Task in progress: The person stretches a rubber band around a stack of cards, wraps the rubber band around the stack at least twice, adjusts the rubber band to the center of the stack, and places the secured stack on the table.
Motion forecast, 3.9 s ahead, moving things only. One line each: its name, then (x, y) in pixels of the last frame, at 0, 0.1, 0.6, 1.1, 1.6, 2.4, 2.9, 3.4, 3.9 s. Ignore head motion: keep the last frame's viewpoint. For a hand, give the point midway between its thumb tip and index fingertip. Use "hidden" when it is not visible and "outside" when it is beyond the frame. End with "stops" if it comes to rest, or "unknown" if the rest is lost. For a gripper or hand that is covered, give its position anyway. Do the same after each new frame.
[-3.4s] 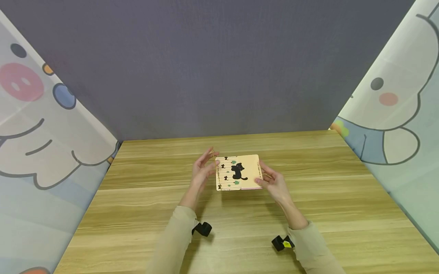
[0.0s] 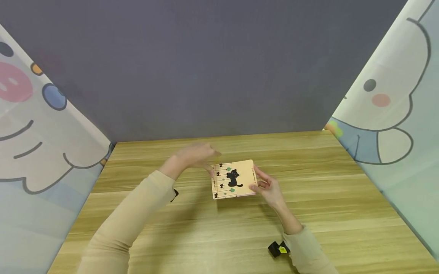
stack of cream cards with black cat print: (234, 179) (234, 179) (237, 178) (238, 177) (238, 177) (239, 174) (240, 170) (242, 164) (242, 163)
yellow rubber band: (215, 179) (215, 179) (219, 179) (220, 178) (221, 177) (221, 173) (222, 169) (226, 163) (227, 162)
left hand: (217, 168) (217, 169) (219, 177) (223, 179) (224, 181) (223, 178) (223, 176) (219, 176) (220, 180)
right hand: (253, 180) (253, 180) (256, 179) (256, 179) (259, 179) (260, 177) (263, 176) (266, 172) (264, 168)

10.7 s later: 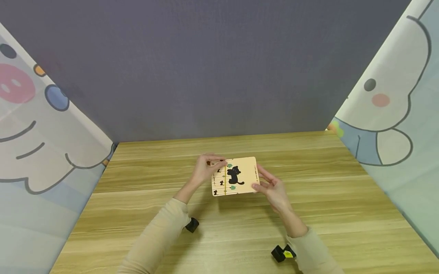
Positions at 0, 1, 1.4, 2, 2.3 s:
stack of cream cards with black cat print: (235, 176) (236, 174) (238, 174) (241, 167) (241, 164)
yellow rubber band: (225, 177) (227, 176) (229, 174) (232, 167) (233, 164)
left hand: (226, 163) (229, 160) (223, 156) (215, 168) (216, 173)
right hand: (256, 178) (256, 176) (259, 176) (263, 170) (263, 168)

